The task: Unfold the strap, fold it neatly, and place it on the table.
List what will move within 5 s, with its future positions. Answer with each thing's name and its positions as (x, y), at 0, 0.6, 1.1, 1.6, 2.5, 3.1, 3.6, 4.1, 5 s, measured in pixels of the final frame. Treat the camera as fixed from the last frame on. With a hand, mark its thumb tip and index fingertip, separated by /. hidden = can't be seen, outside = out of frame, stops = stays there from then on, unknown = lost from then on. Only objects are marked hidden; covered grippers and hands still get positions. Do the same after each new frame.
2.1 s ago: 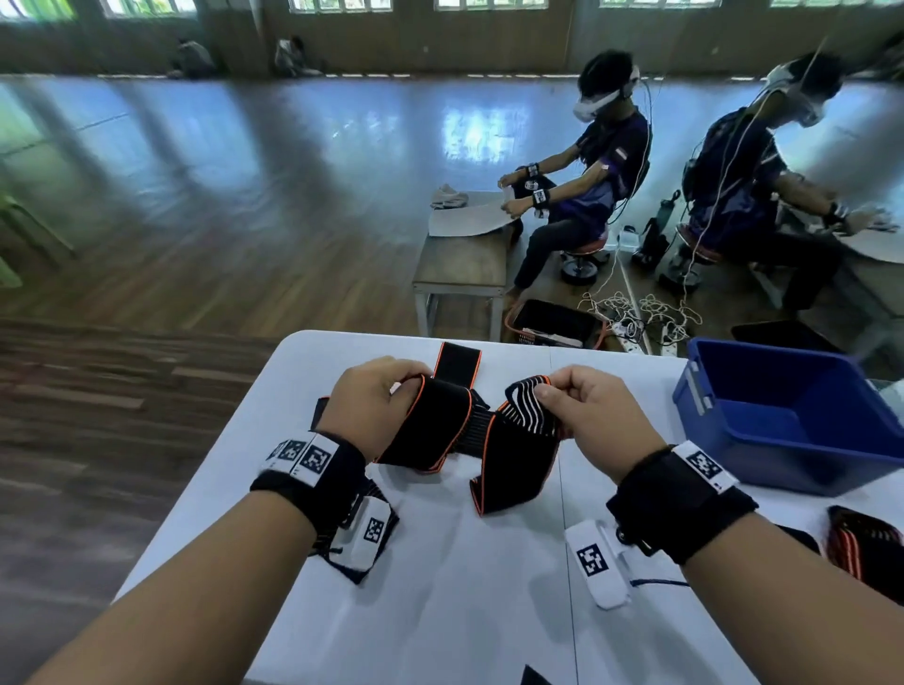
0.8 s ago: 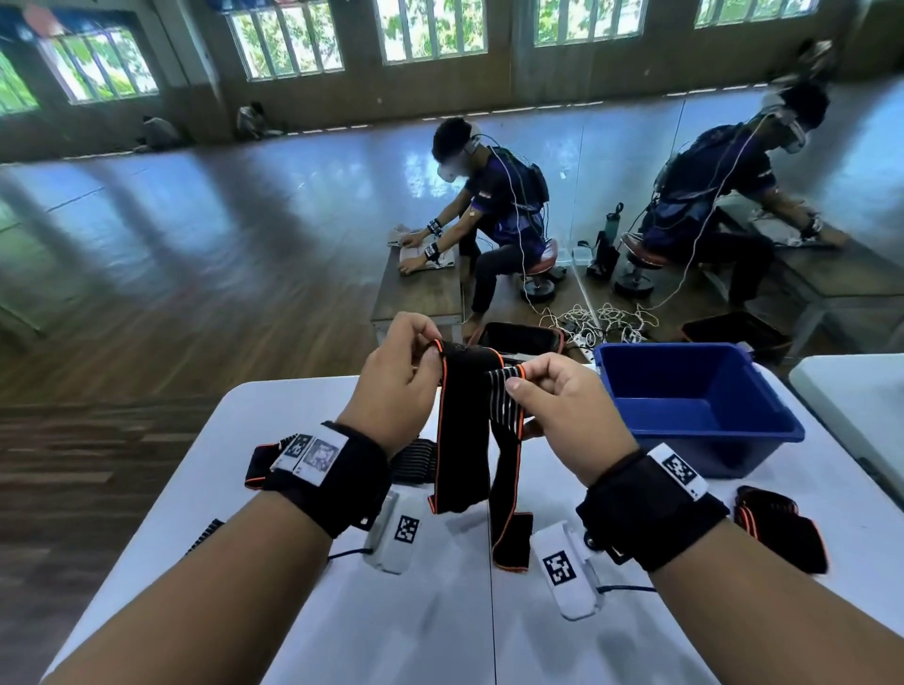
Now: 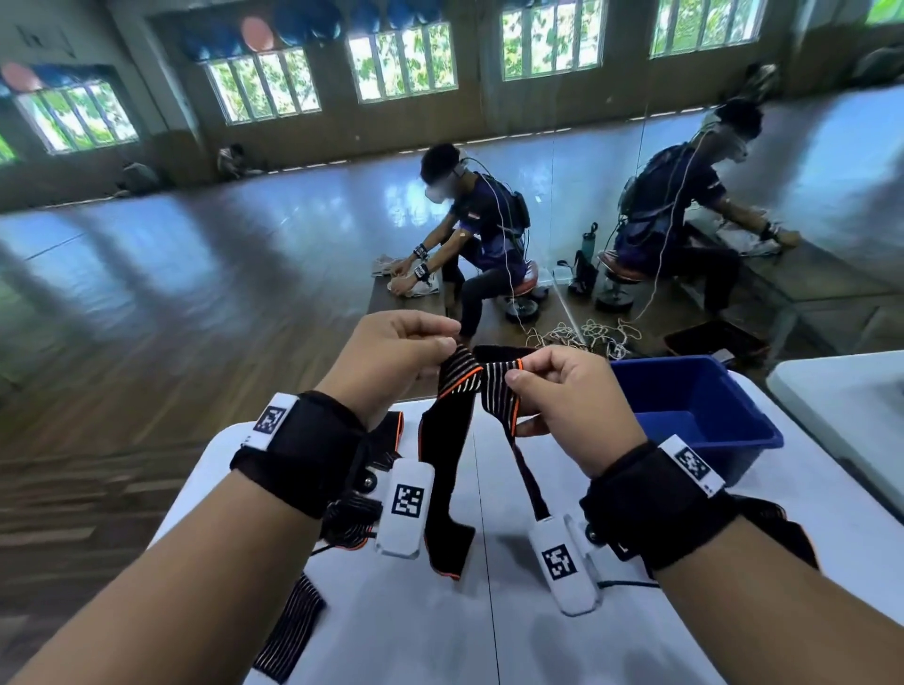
black strap with orange edges: (463, 403) (494, 451) (494, 453) (491, 471) (484, 515) (496, 565) (494, 556) stops
left hand: (449, 345)/(458, 333) (472, 356)/(463, 346) (478, 412)/(471, 344) (461, 412)/(446, 397) (464, 453)/(462, 412) (475, 494)/(477, 469) (456, 532)/(459, 530) outside/(477, 674) (476, 634)/(481, 630)
right hand: (514, 375)/(515, 381) (497, 378)/(492, 368) (505, 379)/(484, 361) (501, 406)/(491, 356) (505, 617)/(496, 577) (525, 646)/(525, 616) (553, 611)/(539, 614) outside/(533, 658) (526, 625)/(524, 624)

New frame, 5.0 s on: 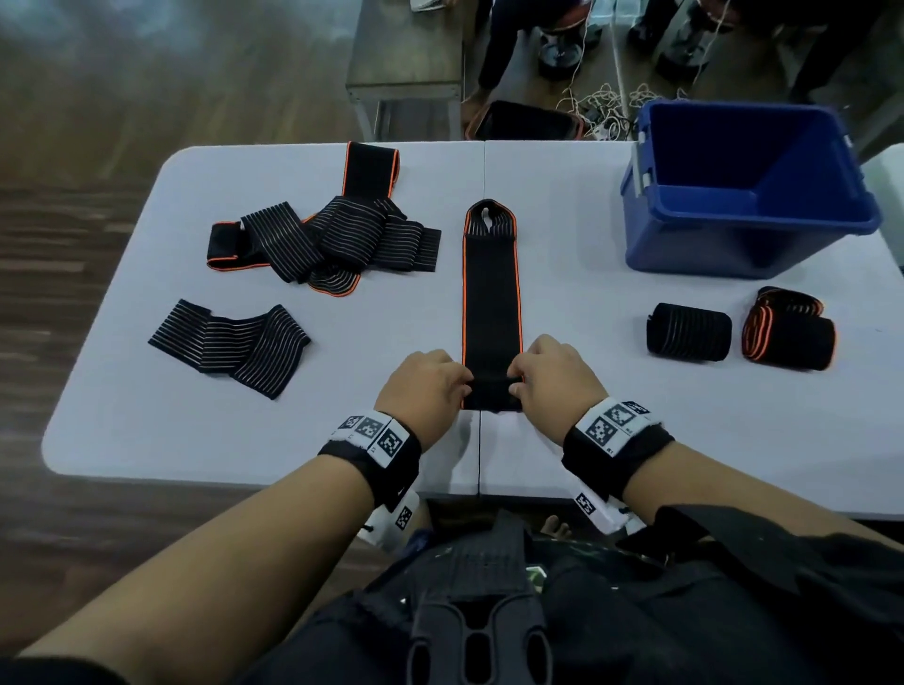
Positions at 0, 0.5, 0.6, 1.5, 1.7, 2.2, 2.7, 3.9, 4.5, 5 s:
black strap with orange edges: (492, 311) (491, 303) (491, 297) (497, 306) (493, 299) (490, 313) (491, 310) (548, 322) (610, 323) (598, 328)
left hand: (464, 381)/(469, 378) (467, 391)/(470, 369) (466, 375)/(471, 362) (477, 382)/(477, 354) (475, 351)/(467, 372) (476, 346)/(459, 339) (466, 363)/(467, 324) (519, 327)/(520, 313) (574, 335)/(560, 320) (315, 352)/(307, 347)
right hand: (516, 379)/(513, 378) (515, 390)/(509, 379) (517, 375)/(509, 374) (516, 380)/(516, 357) (519, 350)/(527, 371) (517, 345)/(529, 340) (515, 361)/(514, 337) (569, 348)/(573, 335) (642, 353)/(648, 332) (462, 358)/(460, 338)

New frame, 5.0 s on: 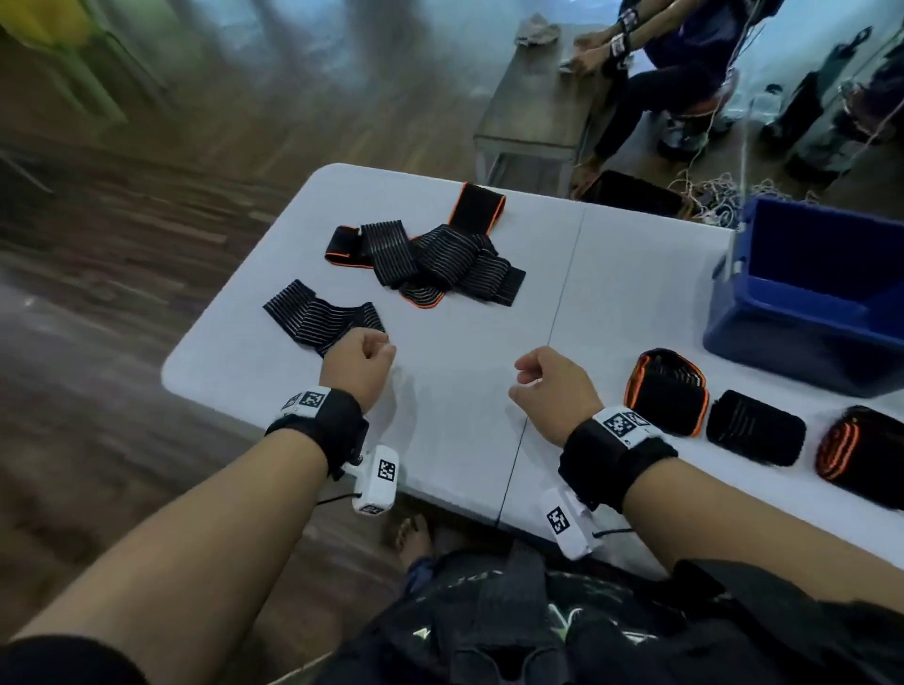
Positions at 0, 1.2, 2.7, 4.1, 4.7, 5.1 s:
black strap with white stripes: (322, 319) (325, 314) (418, 55) (603, 200) (587, 198) (537, 161)
black strap with white stripes: (441, 257) (426, 254) (349, 171) stops
left hand: (390, 346)/(384, 341) (325, 354)/(349, 347) outside outside (595, 60)/outside (535, 59)/outside
right hand: (516, 385)/(519, 368) (447, 273)/(457, 256) (447, 5)/outside (687, 54)/outside (661, 14)/outside (527, 244)/(530, 215)

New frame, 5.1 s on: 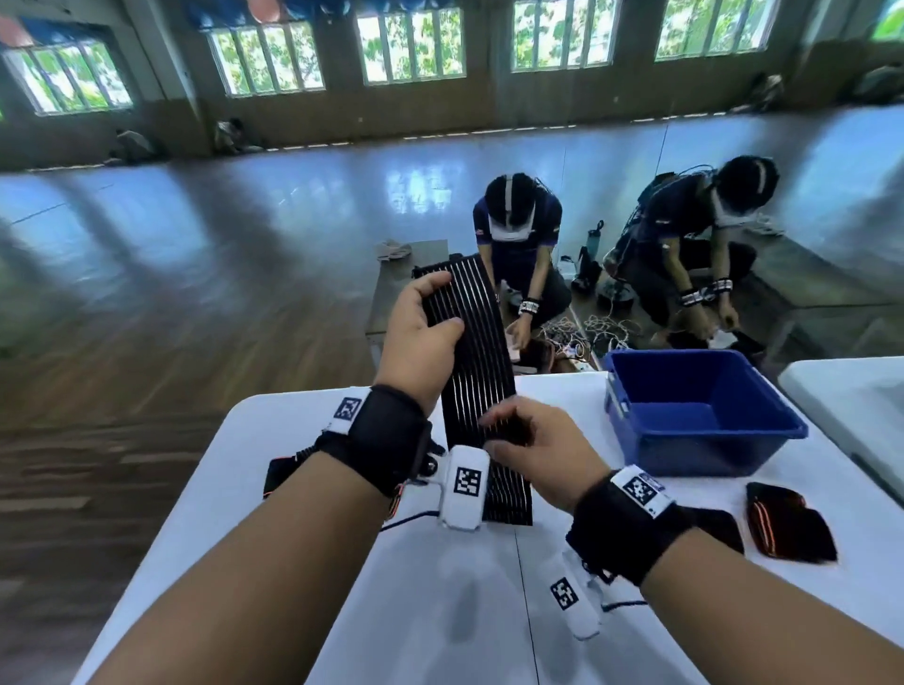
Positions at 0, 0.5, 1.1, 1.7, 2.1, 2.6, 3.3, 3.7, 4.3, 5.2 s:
black strap with white stripes: (477, 388) (501, 485) (487, 543) (489, 541) (486, 539) (484, 543) (486, 544) (487, 547) (484, 540) (485, 531)
left hand: (455, 326)/(449, 281) (466, 371)/(465, 337) (464, 436)/(469, 414) (457, 508)/(460, 502) (461, 623)/(465, 607) outside/(481, 657) (469, 670)/(477, 651) (469, 648)/(476, 645) outside/(477, 672) outside/(474, 644)
right hand: (488, 449)/(484, 428) (527, 608)/(513, 551) (506, 651)/(527, 611) (532, 620)/(540, 611) (527, 620)/(526, 618) outside/(509, 631) (515, 653)/(516, 653) (518, 626)/(517, 619) outside/(517, 661) (518, 674)/(511, 629)

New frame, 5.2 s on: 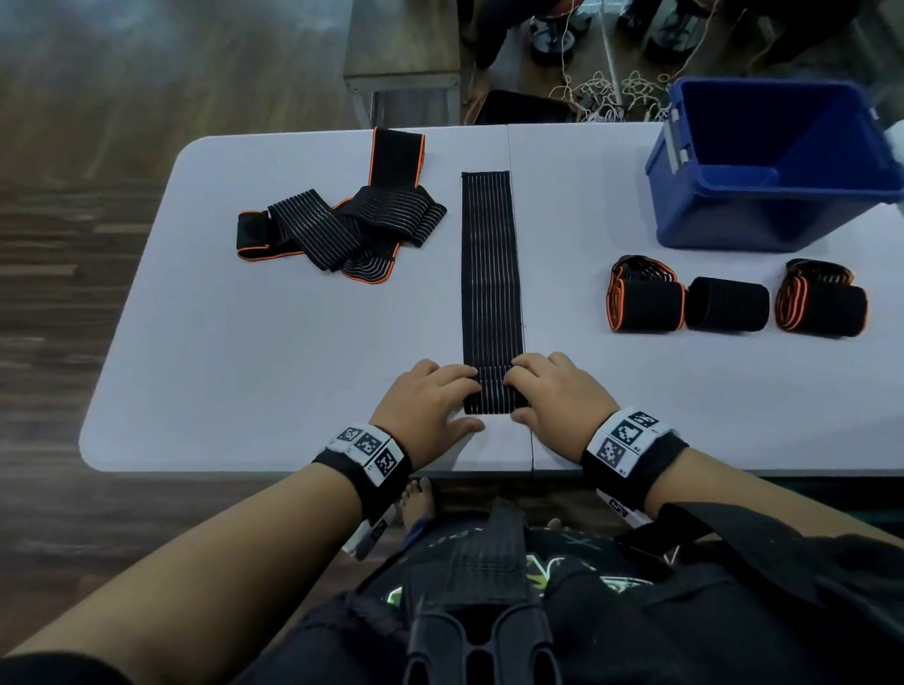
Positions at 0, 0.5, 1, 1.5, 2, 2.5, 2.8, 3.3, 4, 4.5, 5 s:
black strap with white stripes: (492, 294) (490, 291) (486, 298) (489, 300) (490, 297) (490, 294) (495, 300) (493, 314) (488, 304) (483, 320) (489, 321)
left hand: (480, 430)/(473, 393) (470, 399)/(476, 381) (479, 372)/(467, 395) (480, 372)/(462, 369) (495, 399)/(481, 352) (472, 355)/(459, 337) (473, 359)/(468, 354) (471, 358)/(461, 342) (464, 356)/(462, 335) (465, 351)/(455, 340) (478, 353)/(464, 326)
right hand: (514, 416)/(510, 382) (522, 403)/(512, 376) (521, 368)/(530, 383) (520, 369)/(530, 369) (501, 376)/(506, 350) (517, 350)/(520, 345) (512, 355)/(519, 354) (519, 351)/(527, 334) (512, 356)/(520, 358) (511, 345)/(523, 329) (498, 380)/(510, 343)

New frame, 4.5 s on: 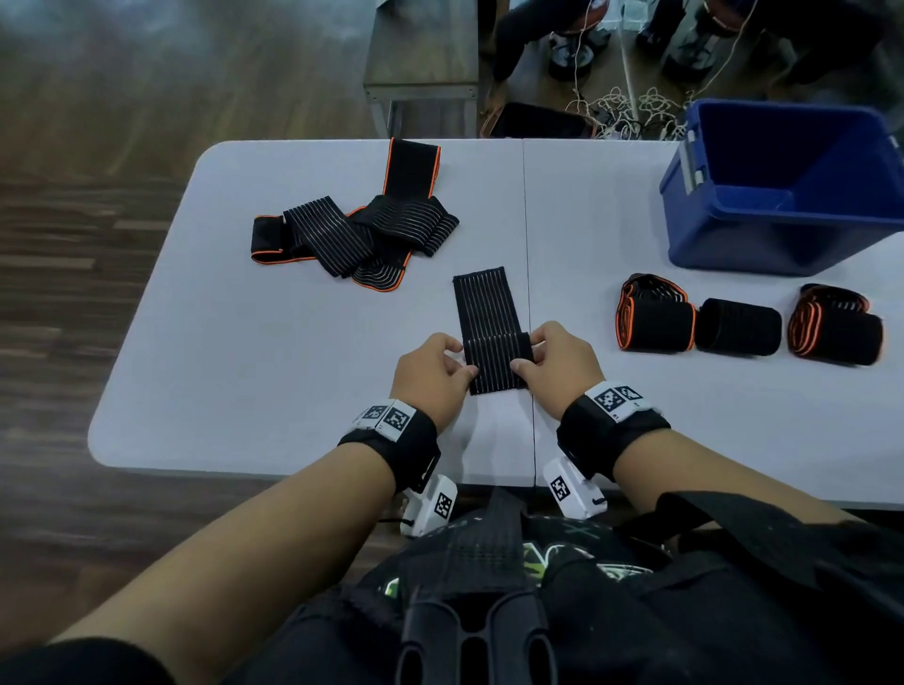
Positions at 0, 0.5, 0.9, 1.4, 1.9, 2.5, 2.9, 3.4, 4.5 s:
black strap with orange edges: (655, 316) (655, 316) (655, 316) (655, 316) (655, 316) (664, 316) (670, 310) (653, 284) hidden
black strap with white stripes: (490, 332) (497, 333) (496, 339) (489, 345) (526, 366) (785, 426) (831, 412) (829, 411) hidden
left hand: (471, 363)/(461, 351) (484, 365)/(471, 337) (476, 345)/(462, 376) (474, 358)/(457, 327) (498, 342)/(488, 332) (650, 334)/(656, 298) (660, 326)/(664, 289) (732, 331)/(738, 304) (396, 283)/(386, 274)
right hand: (517, 358)/(530, 343) (503, 393)/(517, 356) (521, 340)/(536, 370) (501, 340)/(522, 334) (548, 363)/(556, 348) (831, 442)/(843, 423) (896, 422)/(893, 409) (863, 340)/(848, 308) (547, 273)/(544, 257)

